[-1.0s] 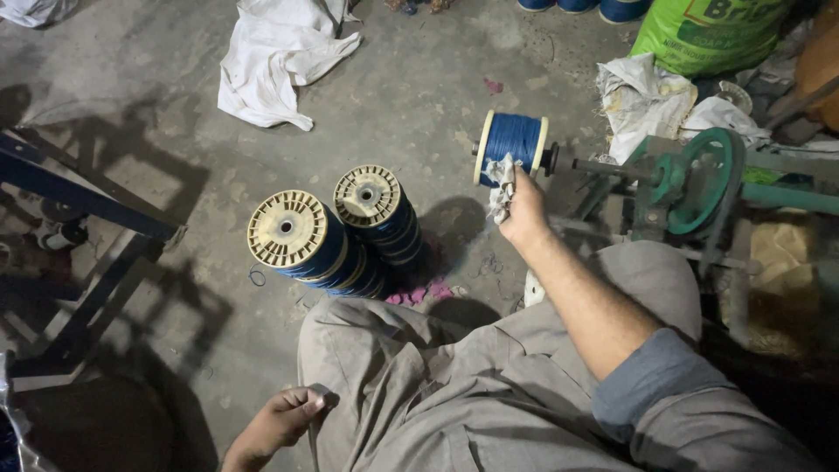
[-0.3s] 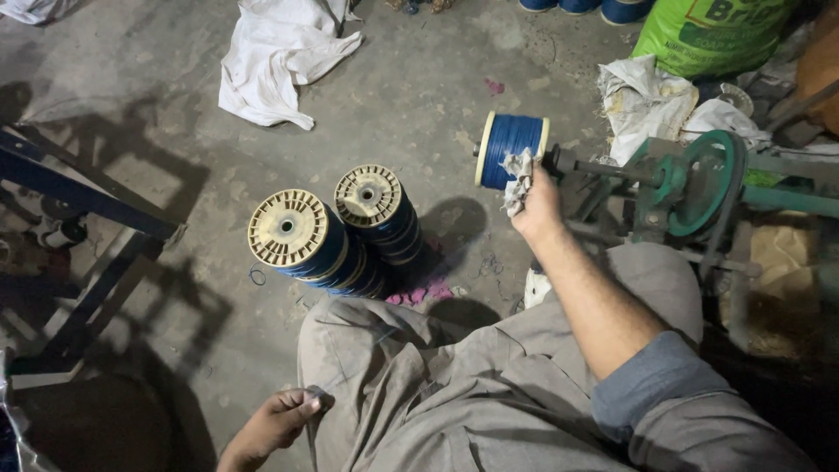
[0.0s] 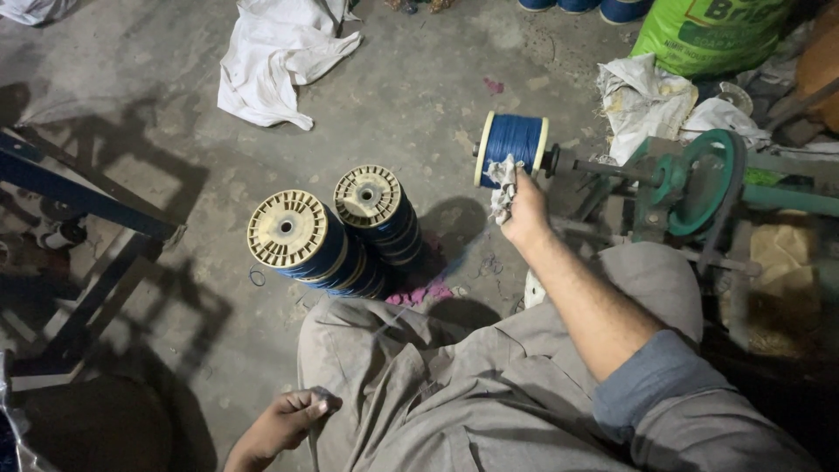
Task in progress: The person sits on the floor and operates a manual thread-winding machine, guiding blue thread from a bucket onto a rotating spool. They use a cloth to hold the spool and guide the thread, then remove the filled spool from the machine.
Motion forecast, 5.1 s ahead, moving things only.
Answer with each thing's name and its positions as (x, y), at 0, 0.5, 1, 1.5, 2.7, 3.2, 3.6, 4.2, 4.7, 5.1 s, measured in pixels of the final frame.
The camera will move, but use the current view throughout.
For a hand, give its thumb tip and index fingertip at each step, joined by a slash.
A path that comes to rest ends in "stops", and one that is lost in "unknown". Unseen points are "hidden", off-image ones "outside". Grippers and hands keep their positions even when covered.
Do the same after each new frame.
small crumpled white cloth: (502, 187) (488, 198) (474, 208) (465, 212) (506, 187) (516, 182) (505, 187) (485, 199) (467, 214) (474, 213)
left hand: (326, 398)/(310, 421) (317, 398)/(307, 418) (321, 397)/(321, 412) (326, 397)/(327, 416) (333, 400)/(318, 422) (321, 399)/(329, 411) (323, 399)/(316, 420) (317, 400)/(312, 416) (321, 399)/(322, 417) (326, 399)/(316, 425)
right hand: (517, 167)/(504, 170) (499, 178)/(487, 177) (487, 185)/(477, 185) (479, 191)/(469, 189) (518, 164)/(507, 169) (528, 160)/(511, 160) (518, 164)/(509, 168) (496, 176)/(488, 174) (478, 192)/(467, 190) (484, 189)/(477, 193)

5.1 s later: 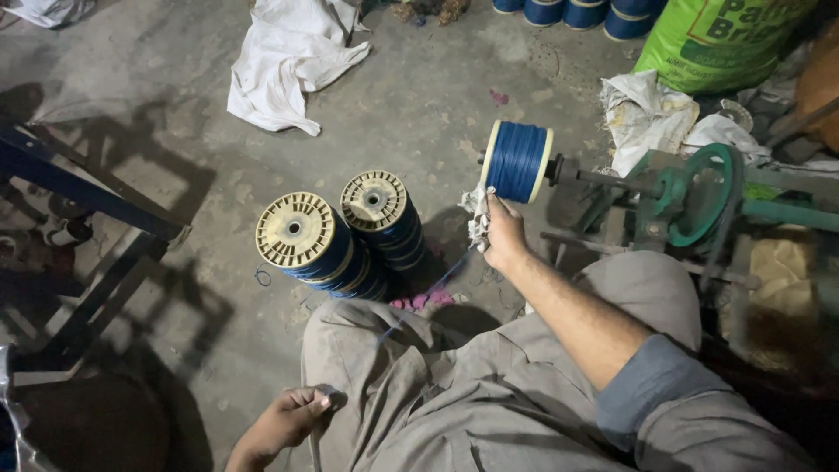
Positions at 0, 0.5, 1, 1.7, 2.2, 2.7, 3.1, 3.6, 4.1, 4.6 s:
small crumpled white cloth: (477, 216) (491, 213) (507, 217) (491, 201) (493, 197) (472, 192) (473, 199) (485, 199) (501, 207) (493, 221)
blue thread strand: (399, 323) (414, 322) (458, 293) hidden hidden hidden hidden hidden hidden hidden
left hand: (327, 396)/(316, 422) (338, 401)/(327, 421) (410, 348)/(406, 340) (497, 206)/(495, 215) (500, 203)/(484, 215) (468, 212)/(462, 214) (472, 215)/(462, 210) (489, 206)/(476, 213) (506, 223)/(496, 223) (491, 234)/(482, 237)
right hand: (487, 193)/(480, 197) (503, 191)/(494, 192) (519, 190)/(515, 207) (516, 214)/(520, 201) outside (815, 384)/(812, 392) outside (793, 400)/(795, 423) outside (696, 462)/(704, 449)

